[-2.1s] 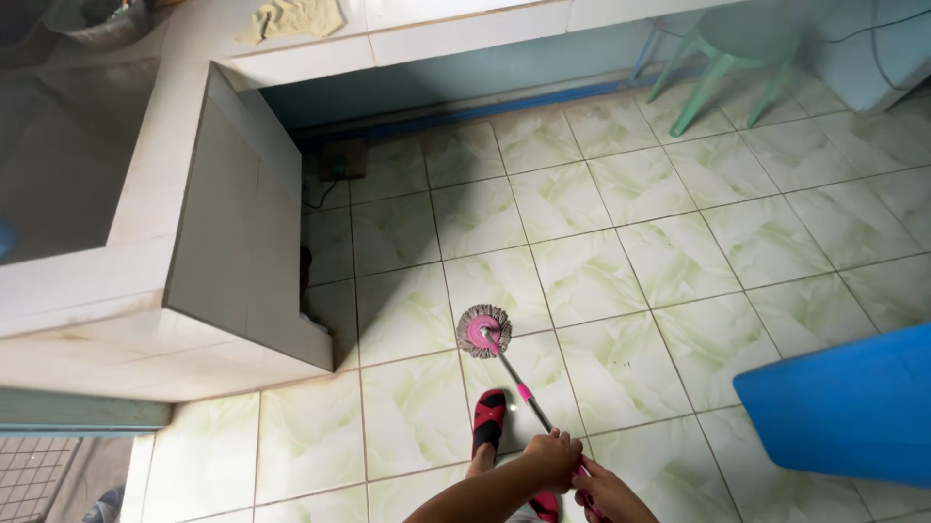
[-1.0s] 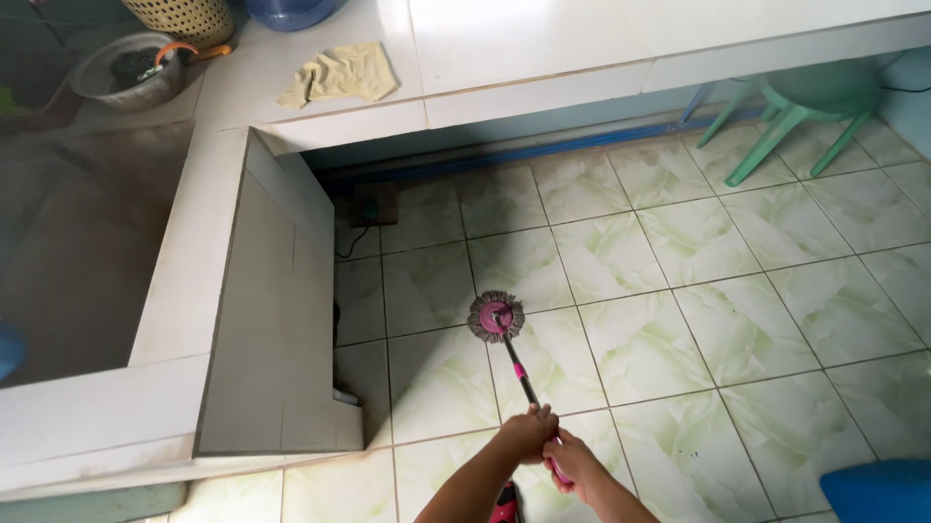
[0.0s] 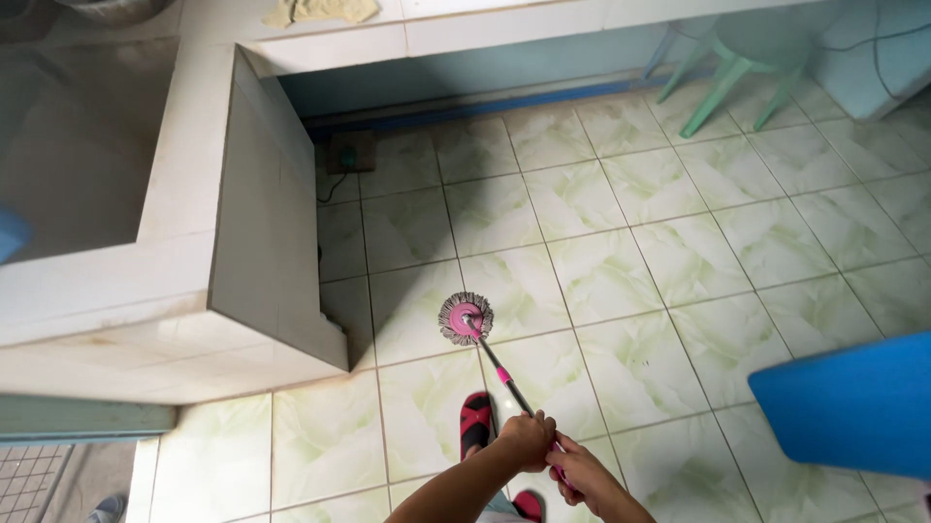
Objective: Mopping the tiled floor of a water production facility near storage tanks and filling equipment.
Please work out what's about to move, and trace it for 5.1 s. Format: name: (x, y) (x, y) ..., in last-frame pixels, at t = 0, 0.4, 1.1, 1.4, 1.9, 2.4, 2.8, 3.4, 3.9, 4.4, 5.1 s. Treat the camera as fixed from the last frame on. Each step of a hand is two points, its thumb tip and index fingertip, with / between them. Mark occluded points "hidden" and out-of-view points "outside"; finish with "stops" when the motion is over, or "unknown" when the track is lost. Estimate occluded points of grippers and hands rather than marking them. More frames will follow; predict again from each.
pink spin mop: (493, 360) (496, 398) (435, 272) (427, 266) (435, 366) (437, 416) (401, 346) (371, 291) (377, 412) (379, 453) (323, 346)
left hand: (545, 462)/(541, 428) (544, 509)/(547, 478) (453, 363)/(463, 339) (445, 351)/(454, 330) (474, 470)/(481, 442) outside/(485, 500) (439, 454)/(447, 413) (394, 379)/(402, 355) outside/(436, 506) outside (357, 461)/(368, 430)
right hand: (550, 457)/(546, 433) (549, 510)/(540, 485) (449, 353)/(449, 345) (442, 344)/(445, 331) (482, 470)/(486, 446) (493, 515)/(493, 492) (438, 435)/(444, 416) (384, 370)/(394, 359) outside/(438, 507) outside (335, 458)/(349, 435)

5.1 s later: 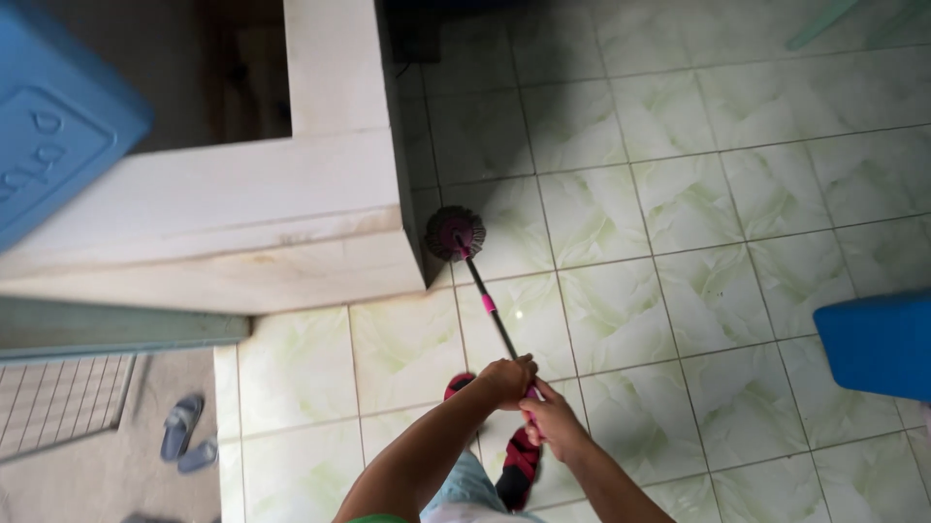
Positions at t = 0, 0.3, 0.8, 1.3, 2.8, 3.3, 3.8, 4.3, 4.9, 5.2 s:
pink spin mop: (480, 286) (485, 292) (525, 425) (534, 453) (537, 394) (543, 391) (548, 247) (548, 228) (618, 365) (605, 333)
left hand: (528, 404)/(530, 373) (529, 398)/(529, 379) outside outside/(576, 517) outside/(592, 504) (592, 518)/(593, 489) (590, 354)/(591, 339) (587, 342)/(591, 328) (668, 505)/(668, 480) (640, 463)/(642, 439)
right hand: (523, 405)/(523, 380) (525, 406)/(530, 380) outside outside outside outside/(597, 503) (595, 349)/(591, 331) (601, 334)/(596, 317) (696, 517)/(684, 485) (662, 472)/(653, 441)

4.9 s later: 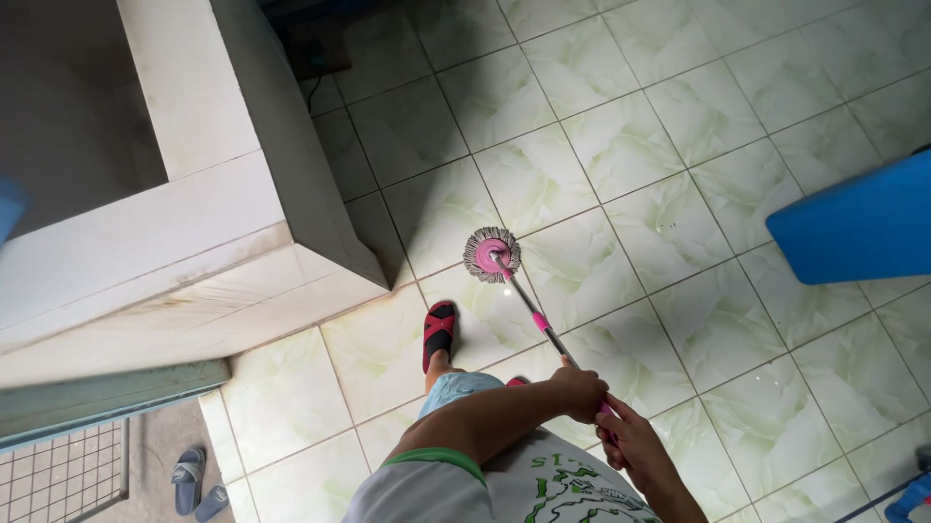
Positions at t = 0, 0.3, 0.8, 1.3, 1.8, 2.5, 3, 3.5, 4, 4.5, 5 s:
pink spin mop: (527, 302) (511, 276) (482, 160) (477, 149) (496, 218) (449, 109) (416, 55) (439, 149) (436, 170) (367, 86) (361, 111)
left hand: (593, 417)/(594, 396) (565, 386)/(567, 366) (527, 256)/(528, 242) (518, 247)/(523, 228) (570, 317)/(571, 285) (516, 192)/(517, 179) (469, 151)/(474, 136) (513, 235)/(511, 229) (515, 245)/(512, 234) (425, 174)/(429, 156) (429, 193)/(430, 179)
right hand: (600, 417)/(595, 393) (567, 385)/(564, 362) (516, 240)/(518, 225) (511, 232)/(518, 217) (574, 296)/(571, 295) (509, 171)/(507, 169) (458, 113)/(456, 111) (512, 222)/(502, 218) (511, 230)/(510, 232) (415, 146)/(415, 145) (418, 174)/(417, 176)

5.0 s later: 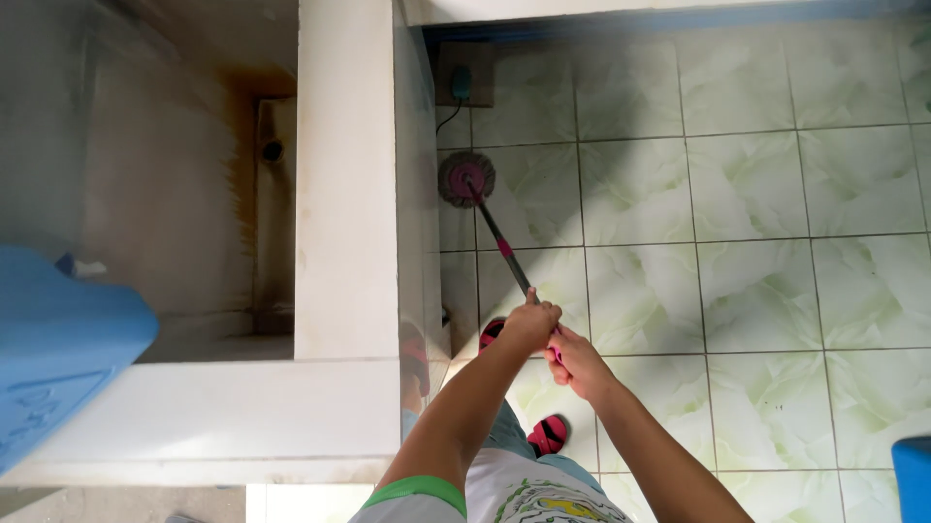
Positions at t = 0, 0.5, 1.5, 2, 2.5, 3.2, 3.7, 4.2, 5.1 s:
pink spin mop: (495, 231) (529, 362) (503, 236) (534, 354) (542, 323) (569, 190) (606, 335) (613, 365) (620, 152)
left hand: (548, 337)/(552, 317) (622, 487)/(619, 463) (538, 344)/(546, 323) (584, 473)/(576, 454) (577, 442)/(580, 426) (591, 298)/(602, 276) (653, 448)/(653, 435) (652, 495)/(658, 470) (627, 272)/(643, 248)
right hand: (549, 336)/(547, 338) (628, 496)/(621, 492) (539, 343)/(538, 346) unknown

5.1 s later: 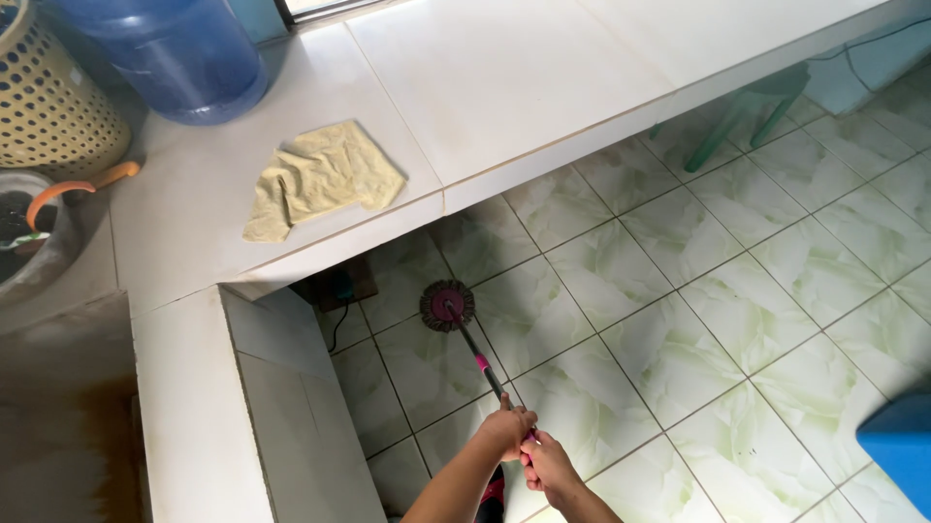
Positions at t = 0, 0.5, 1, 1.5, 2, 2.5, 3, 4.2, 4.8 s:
pink spin mop: (473, 347) (514, 461) outside (515, 414) (517, 368) (613, 510) (590, 472) (626, 426) (653, 438)
left hand: (522, 453)/(528, 422) outside outside outside/(576, 510) (580, 474)/(580, 448) outside outside outside outside
right hand: (524, 443)/(520, 441) outside outside outside (582, 470)/(575, 464) outside outside outside outside

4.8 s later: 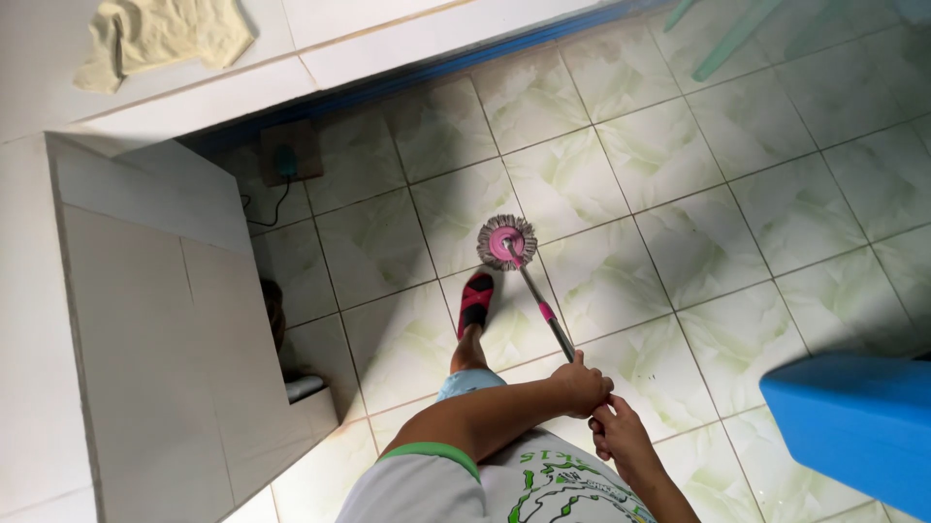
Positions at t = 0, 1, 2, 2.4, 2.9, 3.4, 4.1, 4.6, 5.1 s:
pink spin mop: (535, 293) (500, 105) (499, 201) (484, 136) (471, 107) (472, 239) (443, 195) (405, 150) (424, 256)
left hand: (591, 409)/(600, 392) (541, 197)/(547, 189) (556, 292)/(561, 278) (530, 219)/(533, 214) (517, 196)/(522, 185) (549, 339)/(550, 318) (499, 285)/(502, 275) (445, 238)/(453, 223) (491, 360)/(496, 339)
right hand: (596, 406)/(590, 404) (541, 179)/(537, 180) (557, 287)/(556, 284) (524, 210)/(524, 208) (510, 182)/(508, 177) (548, 336)/(546, 337) (488, 277)/(489, 280) (431, 227)/(431, 225) (488, 357)/(486, 362)

